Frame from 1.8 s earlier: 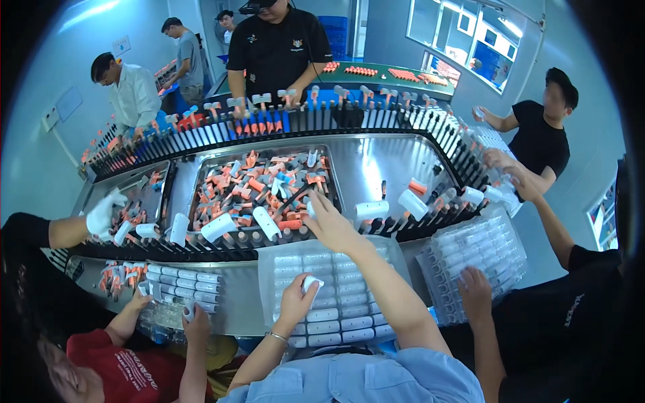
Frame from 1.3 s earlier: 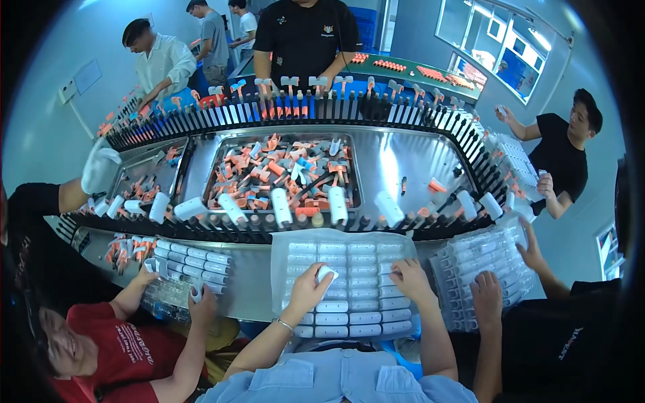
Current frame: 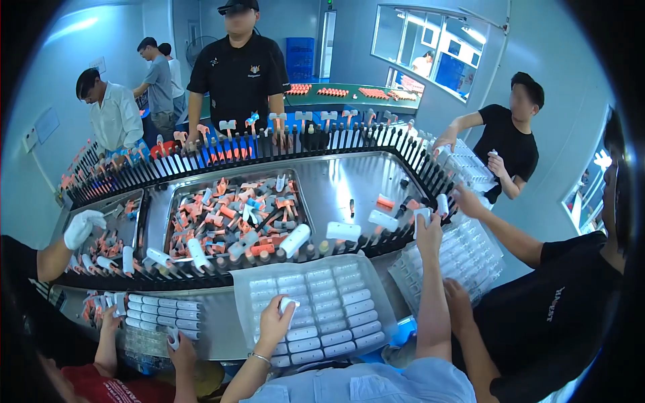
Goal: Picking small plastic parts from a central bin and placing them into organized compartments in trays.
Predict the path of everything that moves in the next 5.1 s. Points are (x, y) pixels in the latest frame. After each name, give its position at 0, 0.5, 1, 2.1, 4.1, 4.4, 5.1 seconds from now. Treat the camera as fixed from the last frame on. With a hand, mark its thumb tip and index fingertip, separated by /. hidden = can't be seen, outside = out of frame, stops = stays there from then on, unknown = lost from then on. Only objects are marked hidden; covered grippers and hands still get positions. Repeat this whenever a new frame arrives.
white plastic shell: (422, 217) (365, 220) (288, 242) hidden hidden hidden hidden
right hand: (420, 214)/(429, 212) (366, 211)/(372, 207) (324, 228)/(335, 209) (353, 302)/(356, 292) (339, 299)/(345, 292) (340, 295)/(345, 290) (344, 290)/(346, 286)

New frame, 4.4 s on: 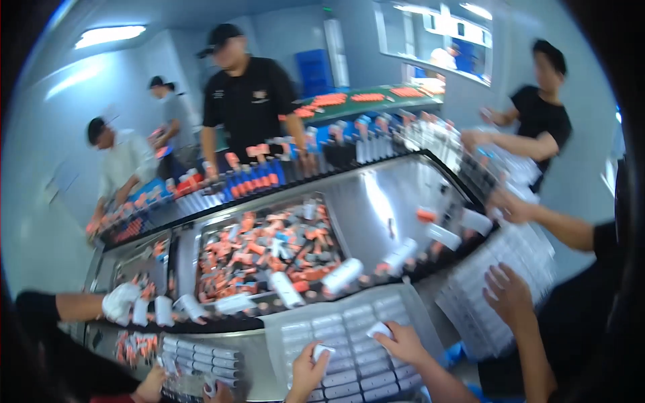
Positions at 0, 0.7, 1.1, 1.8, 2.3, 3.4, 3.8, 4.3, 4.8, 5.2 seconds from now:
white plastic shell: (322, 353) (329, 357) (329, 355) (280, 372) (316, 338) (319, 271) (261, 302) (151, 327) stops
white plastic shell: (379, 330) (381, 332) (487, 242) (441, 233) (351, 266) (351, 266) hidden hidden hidden hidden
white plastic shell: hidden hidden hidden hidden hidden (431, 243) (384, 258) (330, 271) stops
white plastic shell: hidden hidden hidden hidden hidden hidden hidden hidden (429, 234) (387, 242)
left hand: (327, 352)/(321, 342) (318, 350)/(316, 343) (320, 349)/(317, 342) (329, 350)/(321, 341) (331, 348)/(324, 338) (336, 267)/(320, 266) (314, 305)/(305, 293) (309, 333)/(306, 323) (306, 345)/(302, 338) (308, 356)/(304, 349)
right hand: (376, 336)/(383, 328) (379, 333)/(383, 324) (478, 247)/(490, 227) (441, 234)/(446, 221) (385, 237)/(394, 228) (436, 253)/(436, 236) (385, 267)/(388, 238) (410, 354)/(407, 344) (438, 244)/(433, 229) (393, 254)/(391, 236)

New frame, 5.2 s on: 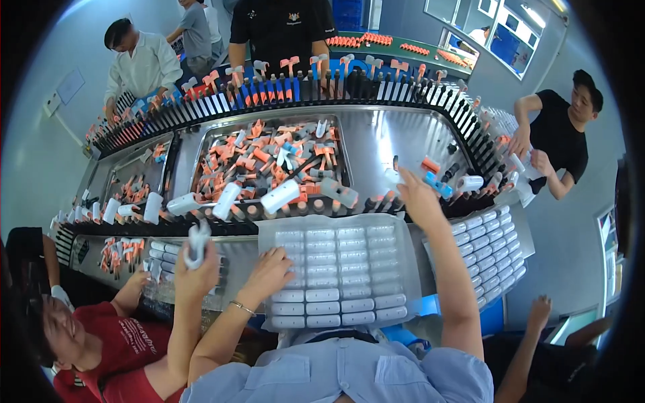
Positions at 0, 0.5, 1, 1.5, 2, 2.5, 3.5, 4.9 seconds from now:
white plastic shell: (394, 177) (335, 188) (335, 188) (335, 188) hidden hidden hidden hidden
white plastic shell: hidden hidden (421, 239) (361, 181) (307, 188) (312, 192) (312, 192) hidden
white plastic shell: hidden hidden hidden (279, 276) (270, 277) (304, 238) (306, 179) hidden
white plastic shell: hidden hidden hidden hidden hidden hidden (431, 240) (450, 207)
left hand: (293, 277)/(290, 268) (295, 303)/(293, 293) (289, 301)/(285, 291) (277, 281)/(270, 269) (274, 279)/(270, 270) (307, 243)/(305, 228) (315, 185)/(299, 176) (329, 287)/(326, 275)
right hand: (399, 189)/(401, 172) (391, 300)/(392, 289) (426, 250)/(426, 235) (369, 184)/(374, 174) (319, 194)/(313, 175) (354, 276)/(356, 270) (431, 246)/(437, 226) (449, 204)/(455, 197)

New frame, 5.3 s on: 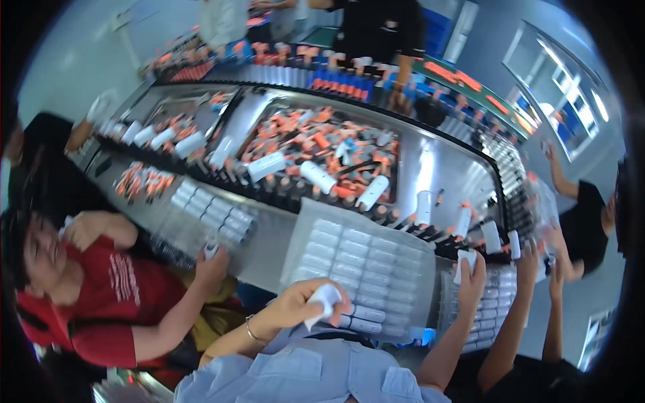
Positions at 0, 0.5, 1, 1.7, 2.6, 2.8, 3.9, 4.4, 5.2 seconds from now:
white plastic shell: (466, 264) (464, 267) (479, 274) (438, 270) (439, 271) (440, 273) (457, 267) (476, 216) (393, 188)
white plastic shell: (322, 304) (337, 287) (345, 276) (348, 276) (341, 270) (341, 272) (343, 273) (346, 272) (348, 271)
left hand: (323, 310)/(341, 306) outside (354, 276)/(353, 272) (356, 276)/(352, 273) (350, 269)/(346, 269) (350, 269)/(346, 269) (353, 270)/(348, 270) stops
right hand: (464, 259)/(469, 249) (463, 263)/(468, 254) (479, 270)/(482, 267) (435, 268)/(443, 262) (437, 272)/(444, 264) (437, 272)/(445, 265) (457, 262)/(461, 258) (470, 223)/(476, 210) (386, 190)/(397, 177)

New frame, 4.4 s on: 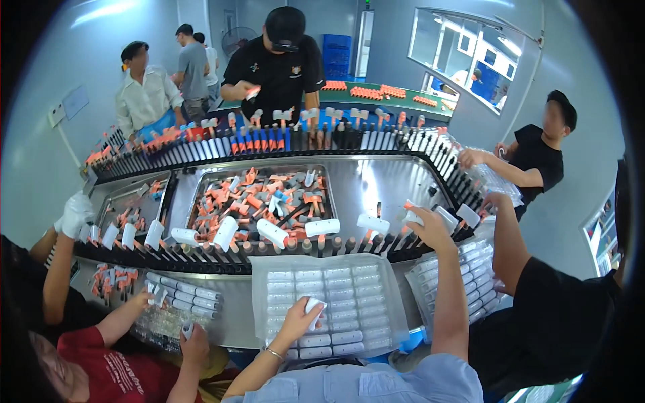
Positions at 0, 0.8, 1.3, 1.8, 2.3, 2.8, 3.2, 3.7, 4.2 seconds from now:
white plastic shell: (413, 216) (327, 223) hidden hidden hidden hidden hidden hidden hidden
white plastic shell: (314, 309) (316, 307) (306, 310) (311, 308) (353, 227) (314, 225) (278, 228) (222, 232) hidden
white plastic shell: hidden hidden hidden (346, 321) (347, 319) (347, 318) (347, 320) (350, 307) (362, 301)
left hand: (321, 305)/(318, 306) (324, 305)/(320, 305) (310, 302)/(311, 306) (318, 301)/(317, 301) (365, 229)/(353, 222) (326, 223)/(315, 222) (288, 229)/(269, 221) (230, 233)/(210, 223) (306, 355)/(306, 345)
right hand: (410, 224)/(412, 210) (321, 227)/(327, 212) (338, 344)/(339, 336) (343, 327)/(345, 317) (349, 310)/(349, 310) (348, 309)/(349, 309) (349, 309)/(349, 308) (344, 311)/(346, 305) (353, 300)/(356, 296)

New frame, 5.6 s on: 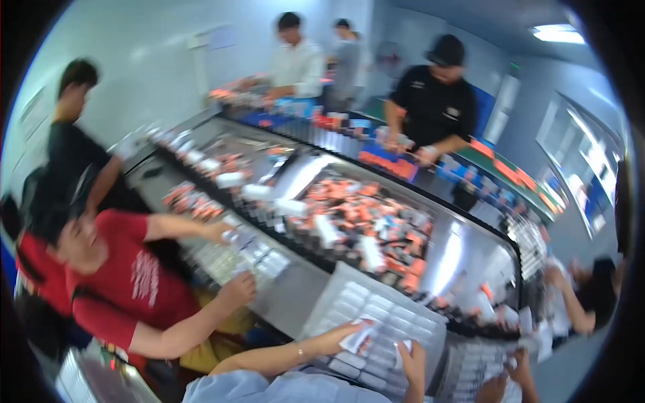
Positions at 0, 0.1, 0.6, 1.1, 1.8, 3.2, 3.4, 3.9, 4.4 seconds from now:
white plastic shell: (403, 352) (411, 356) (460, 343) (479, 348) (466, 344) (427, 344) (419, 344) stops
left hand: (363, 327)/(376, 324) (367, 324)/(379, 325) (361, 324)/(371, 325) (364, 329)/(373, 326) (365, 337)/(375, 330) (365, 343)/(373, 334) (365, 341)/(373, 333) (363, 340)/(371, 332) (358, 341)/(363, 331)
right hand: (403, 346)/(406, 349) (408, 348)/(409, 353) (457, 340)/(464, 335) (484, 336)/(482, 337) (468, 337)/(469, 334) (425, 340)/(428, 337) (417, 340)/(422, 337) stops

